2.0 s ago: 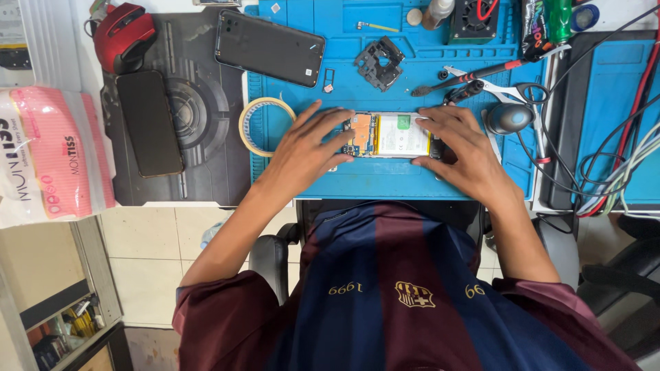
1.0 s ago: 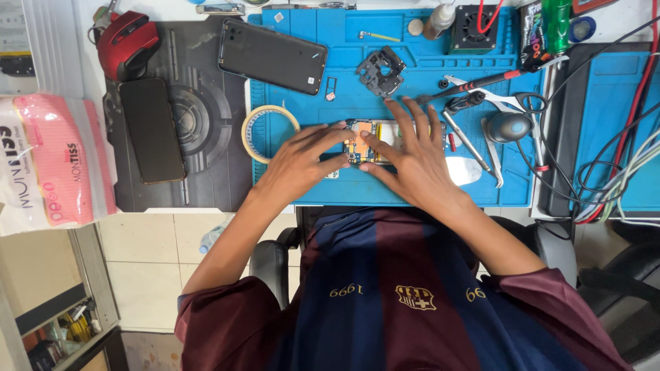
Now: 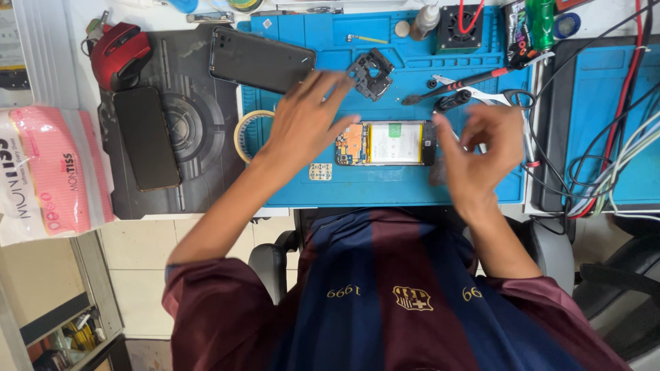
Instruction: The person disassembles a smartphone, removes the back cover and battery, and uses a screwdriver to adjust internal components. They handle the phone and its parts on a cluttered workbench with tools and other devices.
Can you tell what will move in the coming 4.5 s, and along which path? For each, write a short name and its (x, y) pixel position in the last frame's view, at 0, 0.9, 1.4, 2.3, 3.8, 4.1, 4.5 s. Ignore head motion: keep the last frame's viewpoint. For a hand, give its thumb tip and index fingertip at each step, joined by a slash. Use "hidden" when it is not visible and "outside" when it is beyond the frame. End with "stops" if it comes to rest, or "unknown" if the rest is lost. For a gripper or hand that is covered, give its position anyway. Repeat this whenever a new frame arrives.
black plastic motherboard cover: (370, 74) (397, 99) (395, 130) (387, 115) (350, 146) stops
left hand: (355, 122)/(346, 86) (394, 132)/(394, 64) (395, 158)/(390, 130) (184, 128)/(90, 124) (341, 170)/(338, 118) (340, 168)/(339, 116) (339, 167)/(342, 120)
right hand: (433, 119)/(468, 105) (451, 118)/(500, 52) (403, 161)/(418, 113) (380, 148)/(381, 85) (359, 170)/(340, 117) (360, 166)/(343, 118) (360, 156)/(348, 121)

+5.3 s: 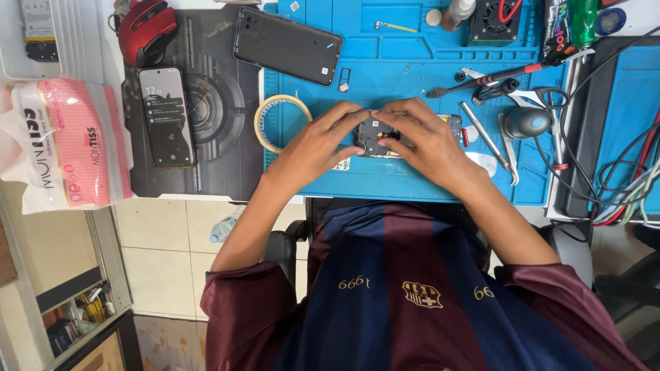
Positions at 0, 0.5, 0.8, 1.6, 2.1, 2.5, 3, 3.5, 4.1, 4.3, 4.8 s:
opened smartphone with exposed battery: (408, 135) (409, 133) (409, 134) (410, 133) (410, 135) (410, 137) (410, 136) (411, 140) (406, 134) (403, 133) (459, 147)
black plastic motherboard cover: (375, 134) (376, 134) (375, 134) (376, 133) (376, 134) (377, 134) (377, 133) (377, 134) (385, 115) (398, 104) (457, 126)
left hand: (364, 156)/(368, 114) (361, 156)/(368, 114) (364, 157)/(367, 114) (363, 157)/(366, 113) (362, 158)/(367, 116) (360, 160)/(366, 119) (360, 156)/(368, 110) (361, 158)/(363, 110) (370, 145)/(360, 91) (381, 122)/(387, 104) (448, 137)/(447, 107)
right hand: (379, 145)/(373, 113) (379, 145)/(373, 115) (380, 150)/(373, 117) (379, 153)/(377, 106) (380, 154)/(383, 101) (379, 157)/(406, 78) (379, 156)/(393, 86) (385, 141)/(382, 92) (404, 103)/(403, 93) (427, 103)/(432, 89) (485, 126)/(486, 110)

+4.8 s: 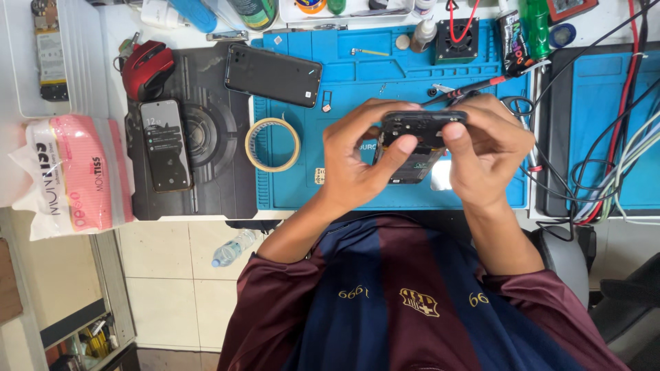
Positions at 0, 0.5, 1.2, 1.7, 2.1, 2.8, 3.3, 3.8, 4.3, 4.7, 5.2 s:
opened smartphone with exposed battery: (418, 142) (440, 139) (421, 149) (420, 162) (413, 156) (431, 140) (440, 131) stops
black plastic motherboard cover: (421, 127) (442, 135) (424, 123) (423, 118) (409, 110) (430, 107) (440, 101) stops
small white swab stick: hidden hidden hidden hidden hidden (522, 122) (448, 113) (440, 114) (453, 114) (440, 112) (442, 113)
left hand: (412, 136)/(408, 110) (439, 137)/(436, 116) (419, 122)/(416, 99) (417, 105)/(429, 113) (403, 113)/(429, 101) (433, 113)/(442, 72) (448, 116)/(452, 78) stops
right hand: (446, 125)/(448, 112) (460, 140)/(465, 115) (437, 116)/(438, 102) (469, 79)/(471, 69) (534, 42)/(543, 26) (520, 118)/(534, 89) (469, 106)/(476, 109) (454, 110)/(464, 114) (474, 107)/(478, 110) (461, 108)/(469, 110) (463, 109)/(468, 114)

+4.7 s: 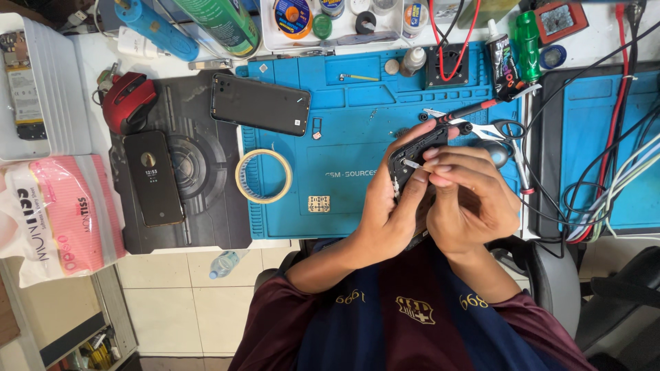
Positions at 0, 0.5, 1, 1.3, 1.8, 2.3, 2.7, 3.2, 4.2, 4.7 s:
opened smartphone with exposed battery: (418, 183) (419, 183) (422, 181) (423, 180) (424, 178) (418, 179) (416, 180) (421, 190) (332, 213) (317, 206)
black plastic motherboard cover: (417, 154) (418, 153) (421, 151) (422, 149) (422, 145) (418, 146) (415, 148) (420, 155) (312, 184) (290, 183)
small white swab stick: (417, 166) (419, 166) (427, 165) (429, 163) (437, 162) (419, 158) (415, 159) (456, 155) hidden hidden
left hand: (426, 168)/(429, 129) (426, 169)/(429, 128) (427, 167)/(433, 125) (428, 164)/(434, 126) (428, 160)/(433, 122) (425, 159)/(429, 120) (422, 162)/(424, 121) (426, 164)/(428, 125) (314, 175)/(326, 154) (294, 178)/(288, 148)
right hand: (437, 163)/(445, 165) (440, 164)/(445, 168) (448, 167)/(454, 165) (451, 165)/(456, 161) (461, 160)/(464, 158) (442, 153)/(445, 159) (435, 152)/(438, 159) (483, 149)/(484, 147) (587, 40)/(588, 39) (528, 135)/(523, 133)

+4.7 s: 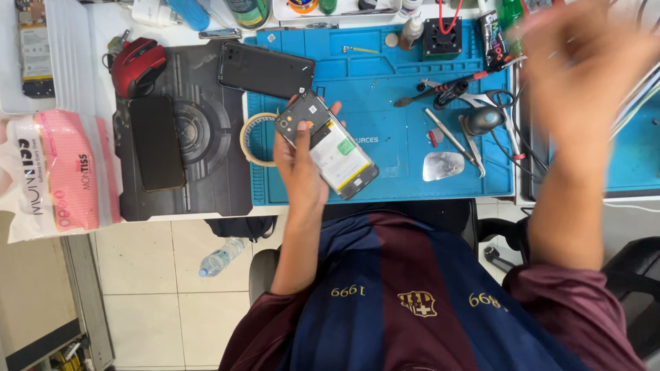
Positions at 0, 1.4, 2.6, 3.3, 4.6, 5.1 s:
opened smartphone with exposed battery: (327, 145) (376, 169) (388, 164) (388, 164) (388, 164) (385, 158)
black plastic motherboard cover: (303, 117) (349, 167) (363, 163) (363, 163) (363, 163) (353, 155)
black-handled screwdriver: (451, 94) (449, 98) (481, 99) (478, 93) outside outside
left hand: (305, 122)/(299, 98) (360, 195)/(337, 121) (440, 85)/(449, 71) (466, 83)/(473, 63) (413, 104)/(412, 58) (367, 171)/(350, 116)
right hand: (521, 54)/(516, 54) (440, 101)/(451, 82) (483, 102)/(566, 42) (467, 98)/(545, 46) outside outside

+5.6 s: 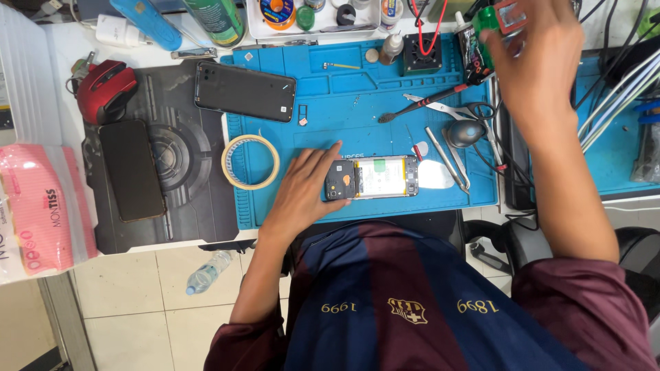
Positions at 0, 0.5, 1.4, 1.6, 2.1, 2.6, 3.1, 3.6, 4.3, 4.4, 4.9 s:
opened smartphone with exposed battery: (371, 177) (380, 177) (355, 169) (349, 175) (368, 182) (370, 182) (377, 170) (379, 168) (341, 170) (346, 166) (351, 159)
black plastic motherboard cover: (340, 179) (353, 180) (330, 149) (327, 147) (351, 151) (353, 150) (362, 137) (368, 132) (321, 138) (327, 132) (333, 126)
silver screwdriver with red cap: (493, 144) (493, 144) (493, 144) (493, 144) (507, 102) (506, 97) (522, 65) (502, 58) (406, 39) (401, 41) (384, 38)
grey rounded mini lamp with cord: (463, 133) (479, 135) (489, 159) stops
left hand: (347, 207)/(337, 141) (361, 206)/(341, 135) (295, 159)/(307, 119) (287, 152)/(324, 119) (311, 146)/(354, 120) (315, 145)/(359, 120) (320, 131)/(372, 107) (330, 123)/(382, 106) (334, 139)/(323, 115) (340, 134)/(328, 109) (348, 128)/(336, 103)
right hand: (490, 43)/(504, 30) (477, 146)/(474, 131) (429, 166)/(432, 155) (491, 129)/(496, 126) (494, 142)/(496, 100) (493, 137)/(503, 114) (531, 74)/(555, 50) (474, 100)/(472, 93) (403, 75)/(403, 67) (399, 77)/(399, 70) (394, 78)/(389, 73)

